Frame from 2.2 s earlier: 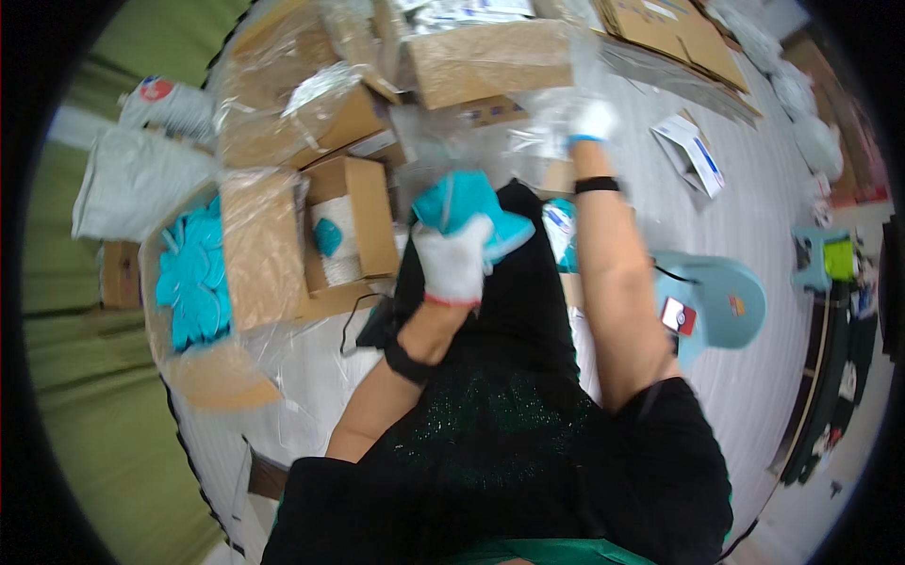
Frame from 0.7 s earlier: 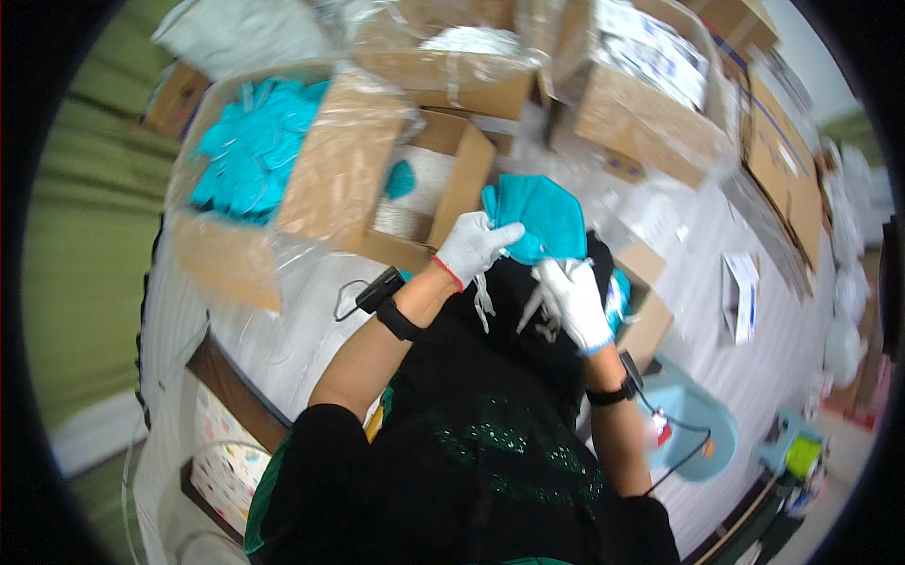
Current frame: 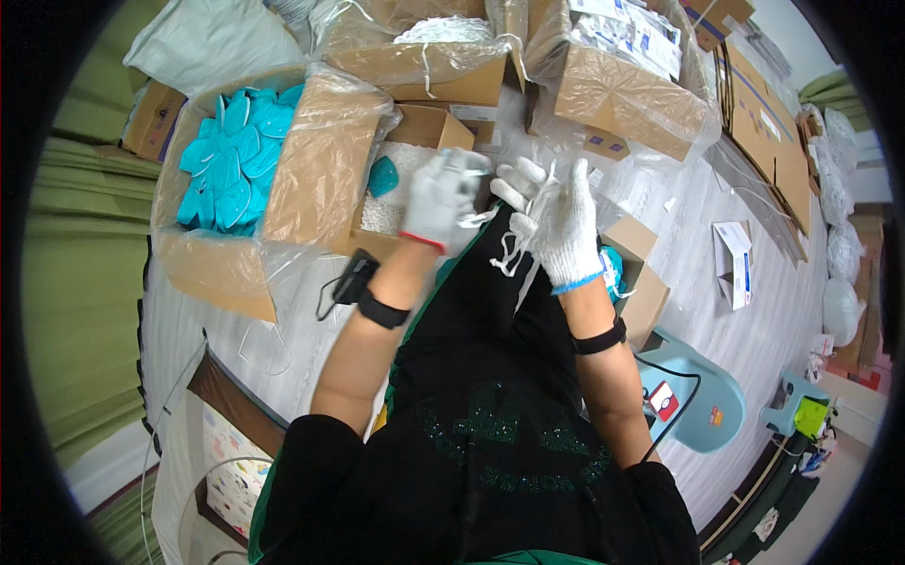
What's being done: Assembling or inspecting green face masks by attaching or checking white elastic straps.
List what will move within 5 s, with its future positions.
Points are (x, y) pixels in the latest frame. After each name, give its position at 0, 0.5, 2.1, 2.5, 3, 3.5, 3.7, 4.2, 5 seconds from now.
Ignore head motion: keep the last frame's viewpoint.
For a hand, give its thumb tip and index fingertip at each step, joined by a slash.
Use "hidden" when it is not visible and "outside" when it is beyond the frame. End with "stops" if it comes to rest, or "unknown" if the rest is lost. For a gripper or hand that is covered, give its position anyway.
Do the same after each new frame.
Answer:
bundle of white elastic straps: (515, 237) (525, 207) (501, 245) (511, 244) (489, 262) (500, 262) (502, 262) (490, 248) (506, 174)
left hand: (463, 154)/(477, 161) (520, 171)/(524, 177) (482, 181)/(487, 190) (485, 195)/(488, 200) (434, 225)/(432, 213) (525, 292)/(523, 260) (520, 273)/(513, 282) (513, 258)/(506, 267) (471, 145)/(466, 154)
right hand: (587, 160)/(517, 163) (535, 207)/(517, 213) (524, 250)/(503, 245) (542, 241)/(525, 241) (522, 261)/(518, 259) (524, 270)/(521, 265) (528, 267)/(523, 269) (521, 253)/(516, 270) (632, 220)/(629, 246)

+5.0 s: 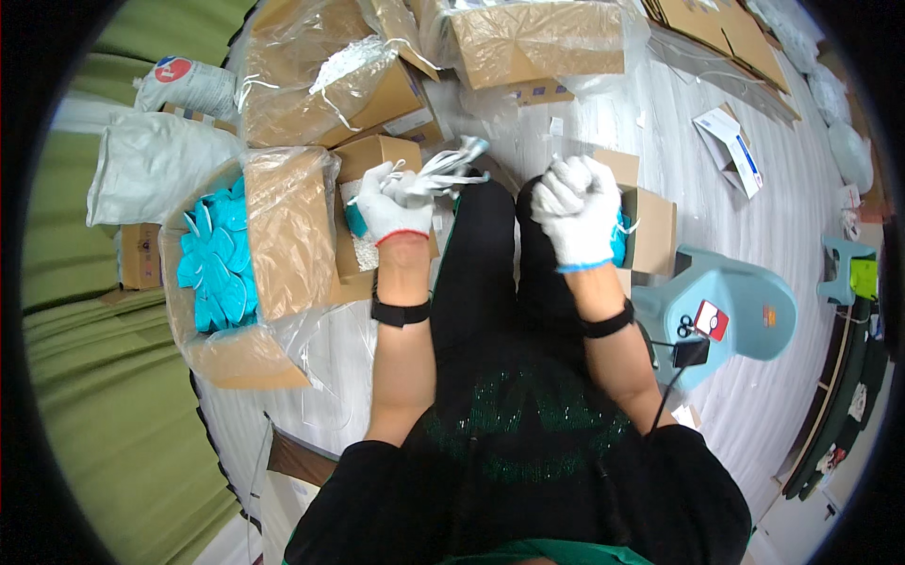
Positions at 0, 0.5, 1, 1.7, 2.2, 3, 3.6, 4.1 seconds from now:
bundle of white elastic straps: (441, 169) (460, 207) (479, 210) (493, 217) (510, 215) (441, 217) (430, 286) (266, 75)
left hand: (395, 159)/(395, 169) (455, 171)/(473, 195) (478, 199)/(478, 208) (490, 212)/(488, 221) (509, 203)/(512, 207) (449, 217)/(452, 219) (393, 260)/(411, 269) (300, 78)/(299, 69)
right hand: (581, 160)/(589, 188) (459, 213)/(466, 222) (476, 218)/(481, 239) (505, 254)/(513, 272) (589, 292)/(582, 296) (454, 238)/(456, 258) (393, 178)/(381, 208) (514, 186)/(502, 190)

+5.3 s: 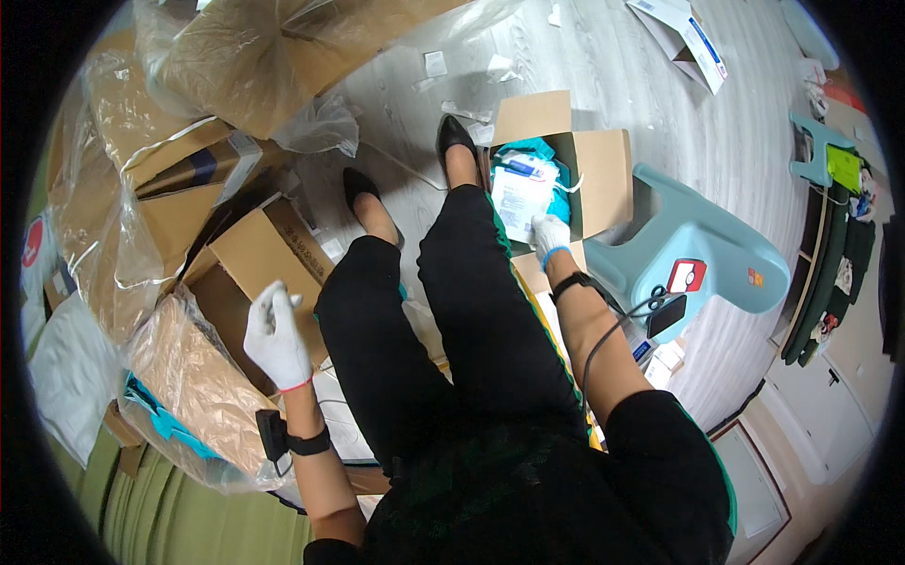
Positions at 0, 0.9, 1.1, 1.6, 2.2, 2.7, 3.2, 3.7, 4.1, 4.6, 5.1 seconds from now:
white and blue mask wrapper: (520, 195) (277, 19) (384, 92) (407, 158) (431, 231) hidden hidden hidden hidden hidden hidden
teal folded mask: hidden hidden hidden (408, 153) (435, 242) (590, 105) (404, 138) (366, 174) (387, 161) hidden hidden
stack of teal masks: hidden hidden hidden hidden hidden hidden hidden (530, 185) (552, 187) (525, 310) (525, 478)
bundle of white elastic straps: hidden hidden hidden hidden hidden hidden hidden hidden hidden (486, 291) (494, 383)
left hand: (281, 293)/(281, 284) (234, 97)/(228, 74) (285, 121)/(293, 88) (315, 171)/(330, 151) (365, 242)/(374, 217) unknown
right hand: (533, 220)/(534, 221) (552, 202)/(548, 196) (524, 161)/(521, 149) (506, 197)/(489, 175) (486, 246)/(473, 230) (617, 169)/(616, 152) (546, 181)/(539, 169) (530, 184)/(539, 178) (579, 193)/(580, 191) (539, 228)/(525, 222) (500, 361)/(490, 336)

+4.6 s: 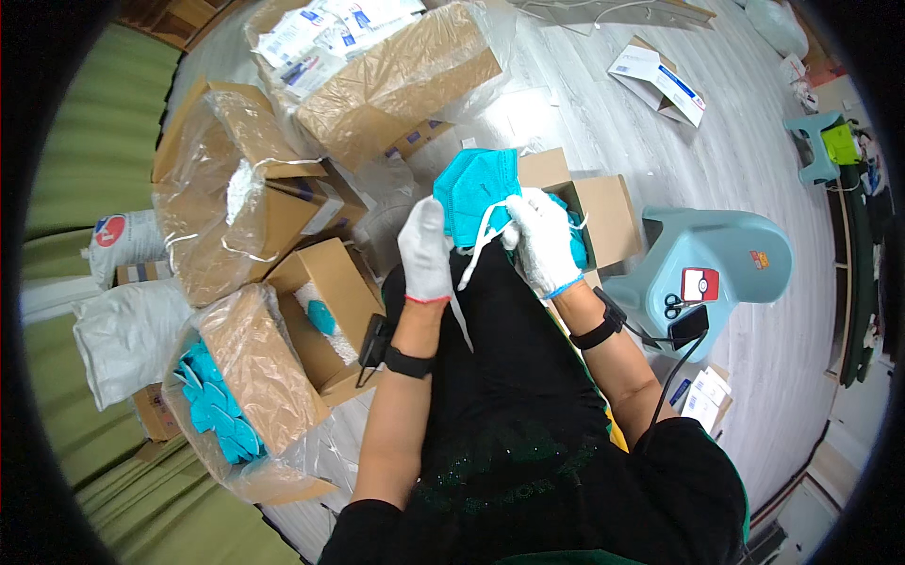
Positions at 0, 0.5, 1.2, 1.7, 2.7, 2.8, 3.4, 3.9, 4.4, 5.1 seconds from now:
stack of teal masks: (478, 195) (459, 225) (450, 236) (470, 358) (397, 277) (400, 279) (341, 385) (220, 438) stops
bundle of white elastic straps: (482, 240) (482, 280) (493, 318) (561, 151) (470, 335) (474, 318) (559, 144) (501, 216) (464, 269) (505, 265)
left hand: (442, 203)/(450, 199) (422, 207)/(423, 187) (421, 211)/(426, 206) (488, 309)/(488, 290) (387, 237)/(381, 234) (396, 240)/(390, 237) (346, 354)/(351, 347) (222, 425)/(224, 408) (437, 289)/(429, 248) (476, 320)/(491, 340)
right hand: (512, 200)/(506, 202) (481, 255)/(478, 250) (490, 266)/(486, 283) (592, 133)/(575, 126) (467, 293)/(470, 314) (472, 262)/(481, 280) (559, 121)/(552, 134) (502, 173)/(487, 182) (457, 197)/(435, 222) (519, 178)/(520, 206)

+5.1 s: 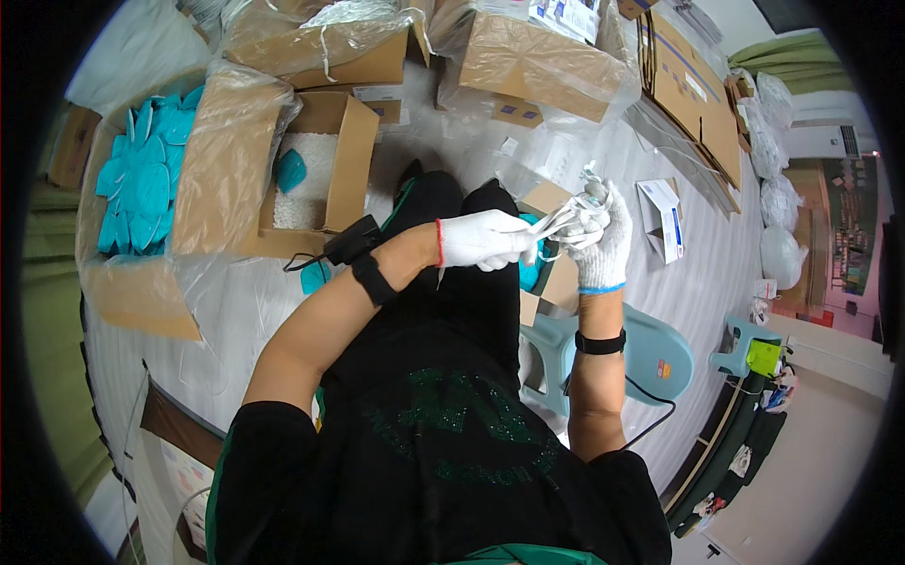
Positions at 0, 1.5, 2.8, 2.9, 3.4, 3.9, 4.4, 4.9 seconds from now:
bundle of white elastic straps: (573, 220) (488, 281) (532, 275) (532, 273) (549, 307) (625, 289) (563, 284) (533, 346)
left hand: (531, 239)/(525, 262) (485, 280)/(472, 283) (525, 279)/(511, 287) (522, 274)/(512, 288) (518, 260)/(496, 278) (493, 250)/(497, 257) (533, 303)/(533, 294) (465, 317)/(445, 326)
right hand: (611, 183)/(603, 197) (490, 257)/(483, 282) (536, 256)/(519, 264) (537, 255)/(520, 263) (586, 274)/(583, 291) (661, 270)/(656, 276) (563, 287)/(560, 289) (576, 307)/(560, 310)

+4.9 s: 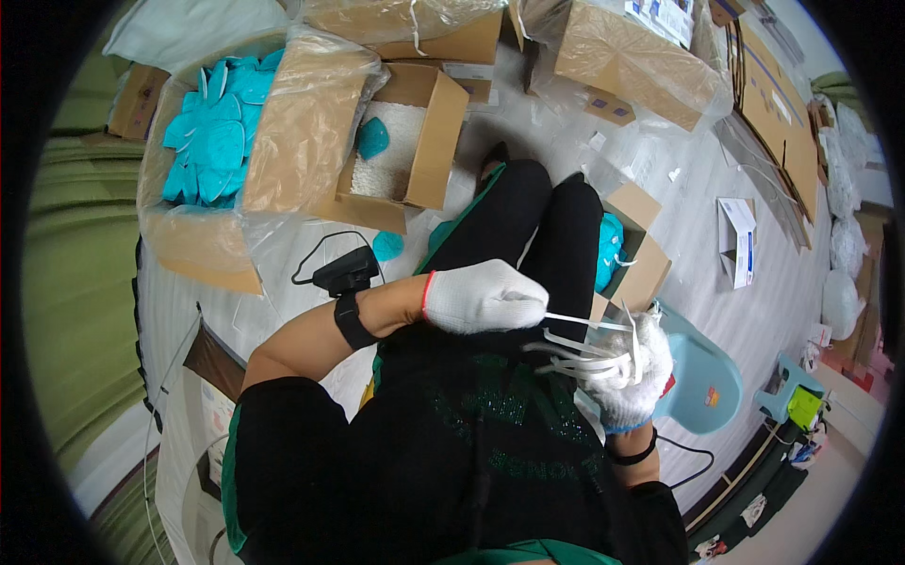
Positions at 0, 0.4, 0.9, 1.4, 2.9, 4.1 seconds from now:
bundle of white elastic straps: (601, 357) (695, 320) (548, 227) (559, 167) hidden hidden
teal folded mask: hidden hidden hidden hidden (600, 242) (649, 189)
left hand: (542, 317)/(520, 322) (391, 171)/(395, 180) (549, 253)/(554, 218) (539, 161)/(544, 162) (471, 126)/(476, 122) (637, 182)/(634, 169)
right hand: (648, 324)/(632, 325) (728, 304)/(715, 318) (556, 215)/(537, 211) (557, 217)/(550, 186) (597, 244)/(602, 251) (714, 277)/(709, 269)

